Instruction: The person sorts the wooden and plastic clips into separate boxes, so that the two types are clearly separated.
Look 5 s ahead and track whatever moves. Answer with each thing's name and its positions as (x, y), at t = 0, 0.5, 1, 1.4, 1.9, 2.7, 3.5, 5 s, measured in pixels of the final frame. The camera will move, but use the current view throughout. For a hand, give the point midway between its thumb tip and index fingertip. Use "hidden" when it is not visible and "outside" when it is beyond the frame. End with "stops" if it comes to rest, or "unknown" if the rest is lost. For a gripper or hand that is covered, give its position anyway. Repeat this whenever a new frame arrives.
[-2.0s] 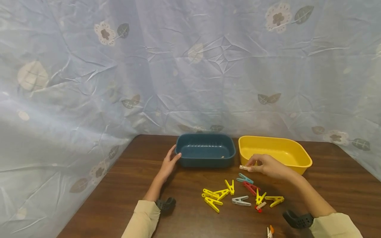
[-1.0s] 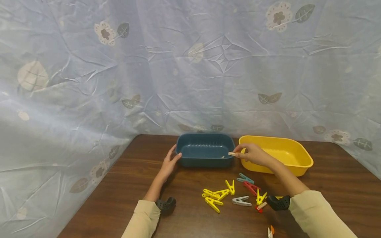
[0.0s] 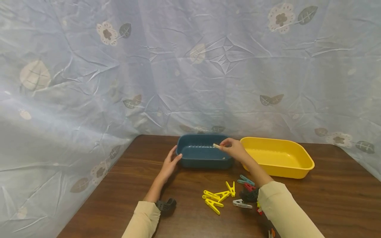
small wooden clip with dark decoration: (217, 146) (217, 146) (218, 146) (218, 145) (219, 145) (221, 158) stops
right hand: (219, 147) (219, 147) (220, 147) (220, 147) (220, 146) (220, 145) (241, 165) (264, 209)

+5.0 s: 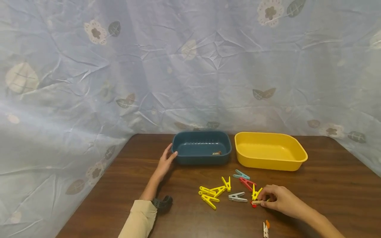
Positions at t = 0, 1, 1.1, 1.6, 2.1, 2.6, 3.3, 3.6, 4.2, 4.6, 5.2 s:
small wooden clip with red decoration: (257, 202) (257, 201) (257, 200) (253, 194) (249, 191) (240, 177) (232, 166) (229, 162) (228, 156) (225, 153) (218, 149)
right hand: (258, 201) (258, 200) (258, 199) (256, 194) (252, 190) (243, 177) (232, 166) (230, 163) (229, 157) (227, 154) (220, 149)

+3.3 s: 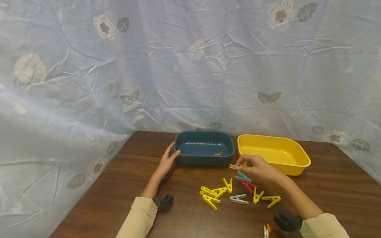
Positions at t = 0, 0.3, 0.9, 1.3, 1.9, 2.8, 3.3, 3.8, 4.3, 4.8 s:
small wooden clip with red decoration: (235, 167) (232, 164) (231, 158) (228, 155) (221, 150) (212, 148) (212, 148) (213, 148) (212, 148) (212, 152)
right hand: (235, 167) (233, 164) (232, 158) (230, 156) (223, 150) (214, 149) stops

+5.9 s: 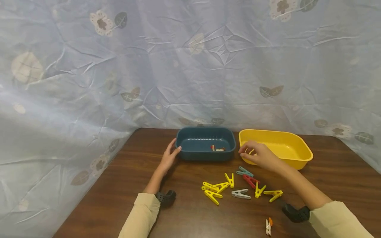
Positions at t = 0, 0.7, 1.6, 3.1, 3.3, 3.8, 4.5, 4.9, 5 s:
small wooden clip with orange decoration: (268, 227) (268, 227) (267, 226) (262, 209) (261, 206) (256, 200) (244, 180) (236, 166) (236, 163)
right hand: (239, 154) (260, 203) (268, 220) (263, 208) (262, 205) (257, 199) (244, 180) (237, 167) (236, 165)

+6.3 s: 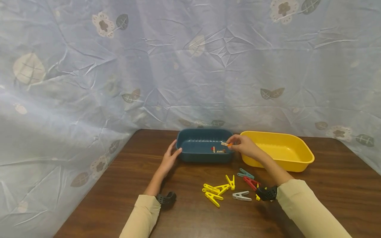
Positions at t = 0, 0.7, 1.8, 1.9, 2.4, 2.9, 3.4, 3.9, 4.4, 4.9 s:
small wooden clip with orange decoration: (226, 144) (221, 139) (222, 139) (222, 139) (219, 142) (219, 142) (216, 152) stops
right hand: (227, 145) (221, 140) (222, 140) (222, 140) (220, 143) (220, 143) (220, 142) (235, 130) (294, 146) (304, 155)

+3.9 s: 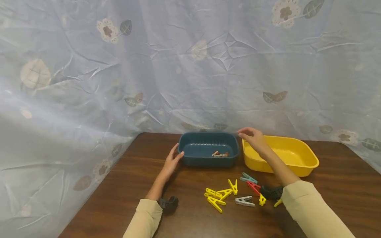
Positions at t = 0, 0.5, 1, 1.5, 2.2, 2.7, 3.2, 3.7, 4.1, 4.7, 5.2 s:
yellow plastic clip: (213, 194) (213, 194) (213, 194) (213, 193) (213, 189) (213, 188) (214, 185) (228, 170) (238, 158) (248, 149) (261, 150)
left hand: (180, 148) (180, 148) (192, 155) (215, 191) (213, 188) (212, 186) (211, 183) (225, 169) (236, 158) (246, 149) (258, 150)
right hand: (237, 134) (298, 150) (308, 160) stops

